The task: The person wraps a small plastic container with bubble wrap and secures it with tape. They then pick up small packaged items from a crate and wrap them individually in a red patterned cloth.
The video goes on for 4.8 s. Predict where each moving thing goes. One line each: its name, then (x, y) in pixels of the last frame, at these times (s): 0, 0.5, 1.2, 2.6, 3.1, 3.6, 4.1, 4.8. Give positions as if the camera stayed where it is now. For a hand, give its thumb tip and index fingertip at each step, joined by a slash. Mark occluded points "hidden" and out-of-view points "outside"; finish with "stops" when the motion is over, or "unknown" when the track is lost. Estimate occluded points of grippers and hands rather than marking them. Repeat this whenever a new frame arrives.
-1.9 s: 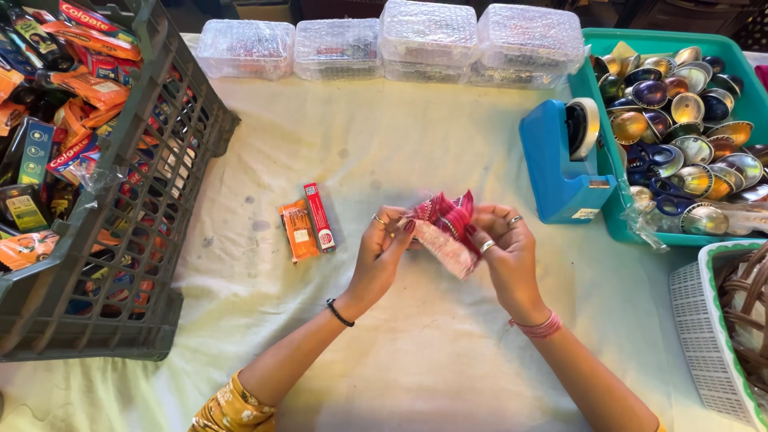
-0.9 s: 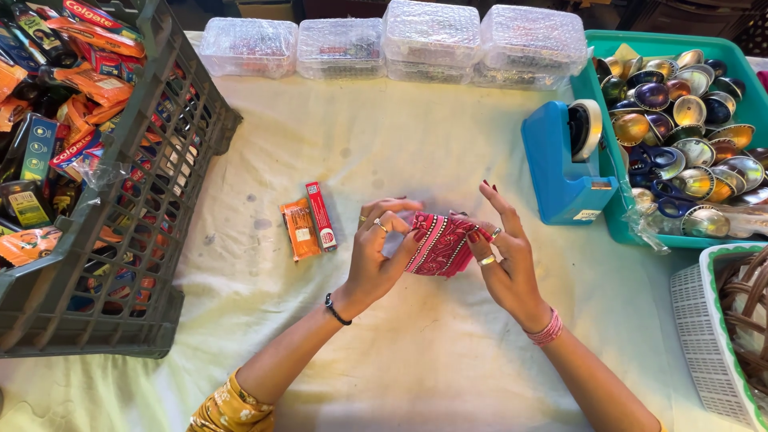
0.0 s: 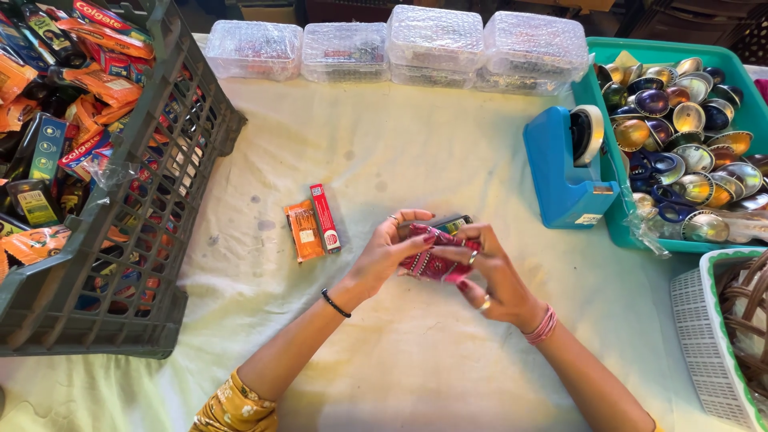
red patterned cloth: (439, 256) (500, 204) (465, 212) (444, 226) (461, 216) (435, 235) (443, 229) (467, 223)
small dark green bottle: (450, 226) (446, 230) (440, 235) (422, 250) (438, 241) (450, 233) (423, 248) (445, 240)
left hand: (421, 233)/(429, 219) (423, 245)/(408, 213) (425, 252)/(421, 231) (420, 264)/(412, 248) (420, 264)/(415, 248) (418, 262)/(415, 246) (418, 261)/(417, 246) (423, 258)/(420, 241)
right hand: (455, 276)/(442, 246) (505, 229)/(492, 199) (466, 258)/(448, 230) (459, 261)/(438, 241) (464, 246)/(450, 229) (457, 267)/(439, 251) (458, 259)/(443, 245) (473, 239)/(469, 221)

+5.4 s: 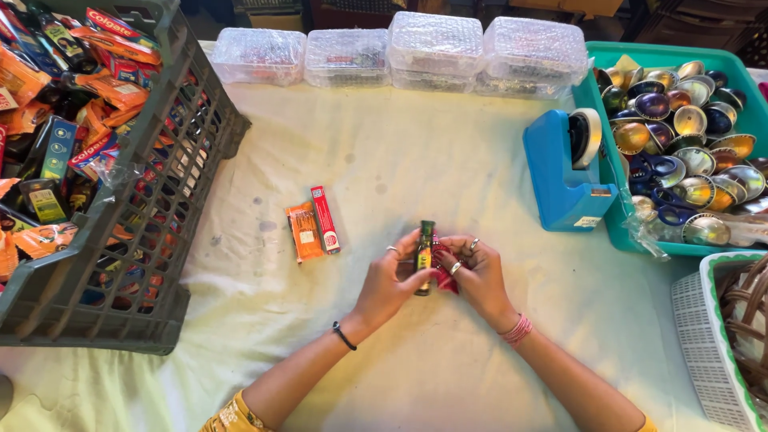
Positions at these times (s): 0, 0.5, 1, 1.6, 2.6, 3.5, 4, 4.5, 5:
red patterned cloth: (444, 268) (443, 240) (456, 248) (429, 229) (437, 223) (420, 235) (427, 228) (431, 222) (438, 226)
small dark green bottle: (424, 257) (420, 263) (433, 265) (414, 271) (409, 253) (423, 289) (435, 272) (439, 263) (428, 246)
left hand: (430, 270)/(417, 228) (432, 277)/(427, 242) (436, 281)/(430, 247) (400, 247)/(415, 273) (381, 235)/(410, 261) (415, 254)/(420, 276) (453, 305)/(427, 251) (445, 294)/(427, 243) (421, 266)/(422, 233)
right hand: (443, 255)/(440, 245) (450, 251)/(445, 235) (464, 231)/(451, 239) (441, 273)/(423, 241) (416, 301)/(416, 245) (443, 271)/(427, 240) (447, 271)/(426, 238) (454, 252)/(437, 227) (449, 252)/(437, 226)

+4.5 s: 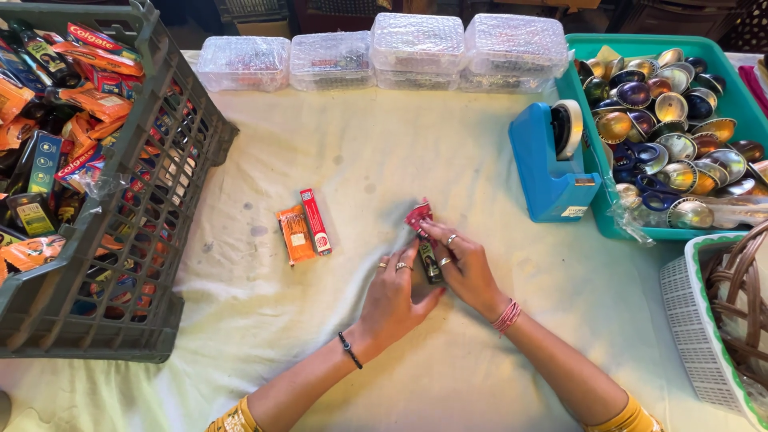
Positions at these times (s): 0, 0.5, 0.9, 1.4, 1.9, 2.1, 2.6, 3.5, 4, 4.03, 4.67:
red patterned cloth: (419, 218) (425, 222) (430, 211) (450, 223) (451, 251) (445, 241) (420, 239) (414, 238) (419, 230) (425, 229) (433, 222)
small dark green bottle: (428, 259) (417, 243) (412, 244) (421, 251) (424, 255) (422, 250) (409, 232) (410, 233) (406, 273) (407, 270) (415, 253)
left hand: (436, 289)/(415, 240) (411, 262)/(411, 230) (409, 260)/(406, 243) (418, 268)/(418, 239) (419, 270)/(424, 241) (418, 266)/(422, 238) (408, 260)/(412, 227) (389, 243)/(410, 227) (384, 241)/(420, 240) (383, 241)/(420, 244) (417, 262)/(426, 239)
right hand: (443, 247)/(425, 223) (438, 247)/(424, 222) (439, 248)/(430, 221) (467, 231)/(458, 221) (457, 231)/(448, 222) (449, 242)/(441, 220) (415, 274)/(404, 239) (401, 295)/(397, 238) (408, 292)/(404, 235) (413, 285)/(409, 232) (446, 246)/(434, 217)

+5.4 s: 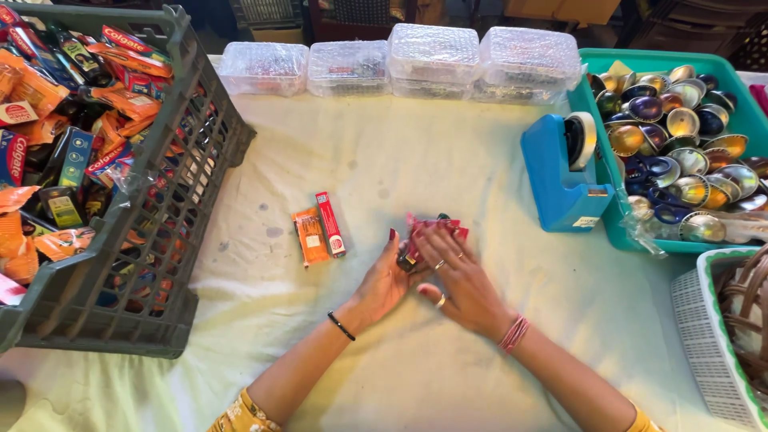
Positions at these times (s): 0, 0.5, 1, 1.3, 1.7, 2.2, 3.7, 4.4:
red patterned cloth: (434, 234) (435, 236) (442, 238) (456, 243) (436, 228) (408, 245) (411, 248) (435, 222)
small dark green bottle: (413, 252) (414, 267) (435, 265) (439, 270) (423, 258) (426, 236) (423, 237) (426, 258)
left hand: (393, 234)/(423, 233) (398, 233)/(428, 237) (439, 272)/(446, 265) (452, 288)/(442, 258) (418, 251)/(430, 247) (383, 230)/(418, 238) (398, 242)/(421, 256) (423, 255)/(432, 256)
right hand: (412, 296)/(414, 242) (413, 295)/(422, 238) (451, 253)/(443, 230) (468, 236)/(455, 238) (442, 264)/(440, 234) (411, 296)/(410, 251) (431, 284)/(415, 259) (452, 247)/(443, 220)

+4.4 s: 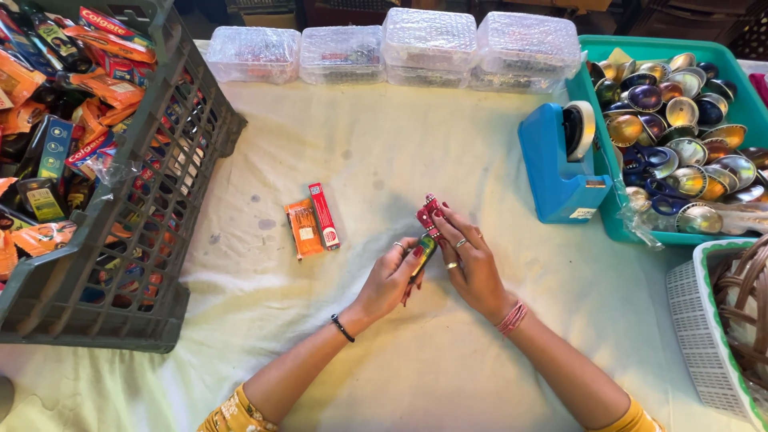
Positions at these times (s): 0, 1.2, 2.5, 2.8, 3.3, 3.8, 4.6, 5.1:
red patterned cloth: (431, 216) (454, 229) (405, 234) (415, 227) (417, 228) (430, 214) (430, 220) (434, 218)
small dark green bottle: (421, 253) (424, 256) (419, 235) (416, 249) (414, 251) (417, 242) (267, 165) (248, 200)
left hand: (419, 250)/(427, 251) (412, 249)/(422, 229) (410, 254)/(408, 220) (407, 242)/(414, 228) (405, 239)/(418, 230) (406, 254)/(419, 226) (281, 201)/(284, 165) outside/(538, 357)
right hand: (448, 241)/(439, 215) (456, 239)/(452, 222) (436, 265)/(420, 237) (442, 267)/(425, 232) (440, 269)/(423, 233) (442, 261)/(426, 229) (444, 253)/(435, 226) (445, 257)/(435, 230)

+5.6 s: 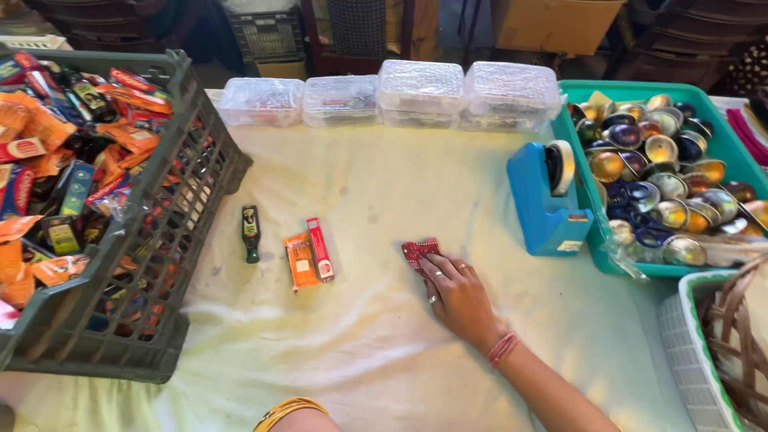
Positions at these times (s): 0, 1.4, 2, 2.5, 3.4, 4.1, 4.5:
red patterned cloth: (420, 252) (417, 256) (430, 246) (405, 275) (427, 257) (397, 281) (402, 276)
small red and blue toothpaste box: (319, 250) (332, 237) (407, 278) (417, 270) (414, 282) (415, 275) (417, 274)
left hand: outside/(720, 211) (360, 272)/(343, 242) (407, 299)/(395, 270) (404, 302)/(394, 275) (399, 299)/(402, 273) (398, 303)/(380, 253) (400, 303)/(384, 253)
right hand: (433, 286)/(423, 260) (433, 278)/(424, 258) (441, 293)/(424, 260) (423, 305)/(409, 282) (440, 291)/(427, 271) (427, 308)/(409, 283) (426, 303)/(411, 285)

